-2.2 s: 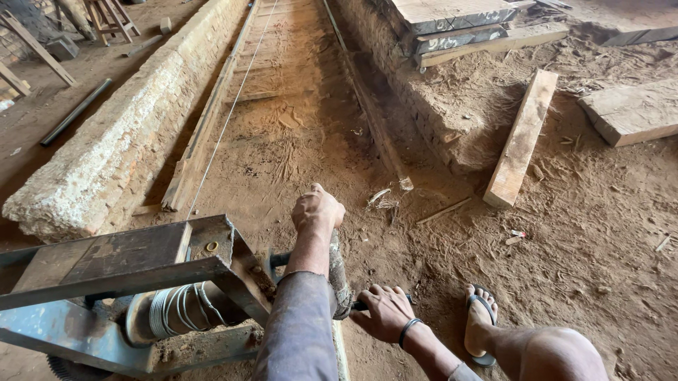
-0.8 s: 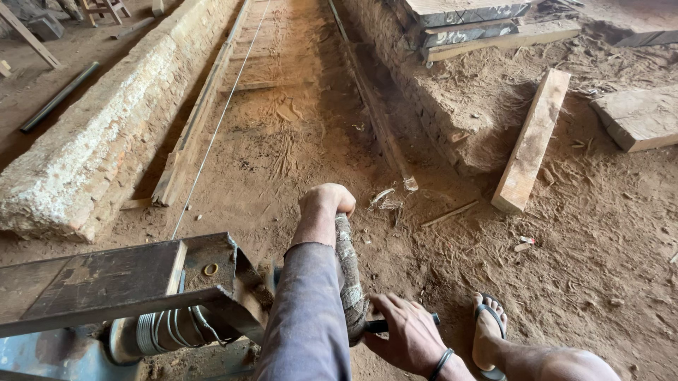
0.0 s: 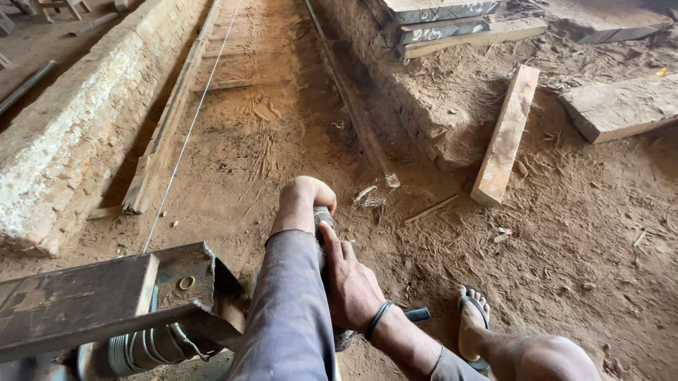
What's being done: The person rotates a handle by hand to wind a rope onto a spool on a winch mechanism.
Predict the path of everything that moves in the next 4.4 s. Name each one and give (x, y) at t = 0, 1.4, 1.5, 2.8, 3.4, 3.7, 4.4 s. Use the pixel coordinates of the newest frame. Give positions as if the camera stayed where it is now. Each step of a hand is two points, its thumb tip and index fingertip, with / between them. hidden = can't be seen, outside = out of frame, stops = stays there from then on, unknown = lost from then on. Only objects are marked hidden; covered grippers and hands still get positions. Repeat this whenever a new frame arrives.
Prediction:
left hand: (328, 213)/(324, 221) (297, 230)/(305, 239) (297, 268)/(309, 278) (327, 295)/(341, 300) (327, 287)/(340, 296) (328, 279)/(342, 297) (326, 268)/(305, 269)
right hand: (313, 291)/(330, 219) (307, 250)/(322, 196) (305, 248)/(321, 195) (295, 222)/(311, 221) (312, 214)/(333, 214) (340, 239)/(361, 251) (337, 217)/(357, 232)

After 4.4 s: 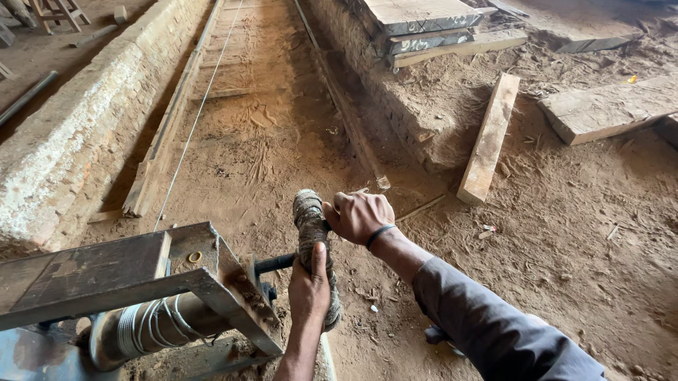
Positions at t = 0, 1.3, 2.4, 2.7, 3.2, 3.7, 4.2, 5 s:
rope-wrapped winch handwheel with crank handle: (316, 254) (313, 244) (315, 246) (314, 246) (313, 241) (313, 240) (316, 239) (320, 251)
left hand: (317, 249)/(298, 255) (334, 276)/(293, 247) (338, 284)/(299, 250) (339, 285)/(301, 250) (346, 282)/(308, 248) (349, 284)/(315, 243) (340, 254)/(315, 225) (323, 225)/(300, 194)
right hand: (326, 203)/(345, 217) (319, 183)/(335, 191) (319, 180)/(337, 190) (319, 180)/(334, 189) (317, 179)/(333, 186) (319, 180)/(335, 187) (321, 183)/(338, 192) (324, 195)/(334, 205)

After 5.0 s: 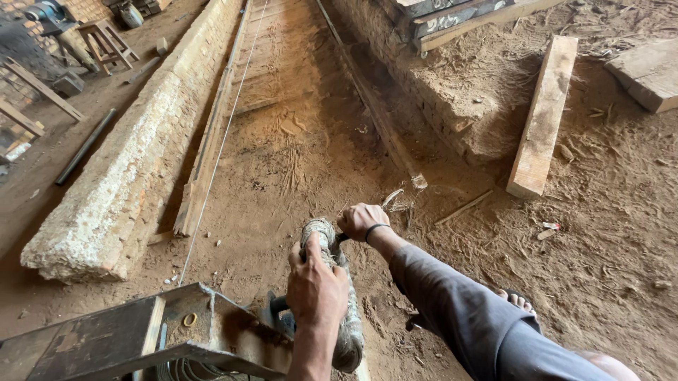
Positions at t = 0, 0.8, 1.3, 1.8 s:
rope-wrapped winch handwheel with crank handle: (337, 288) (336, 301) stops
left hand: (332, 265)/(305, 231) (315, 250)/(309, 222) (330, 240)/(317, 236) (336, 236)/(322, 234)
right hand: (341, 219)/(354, 228) (348, 252)/(359, 259) (351, 272)/(359, 270) (354, 288)/(365, 285)

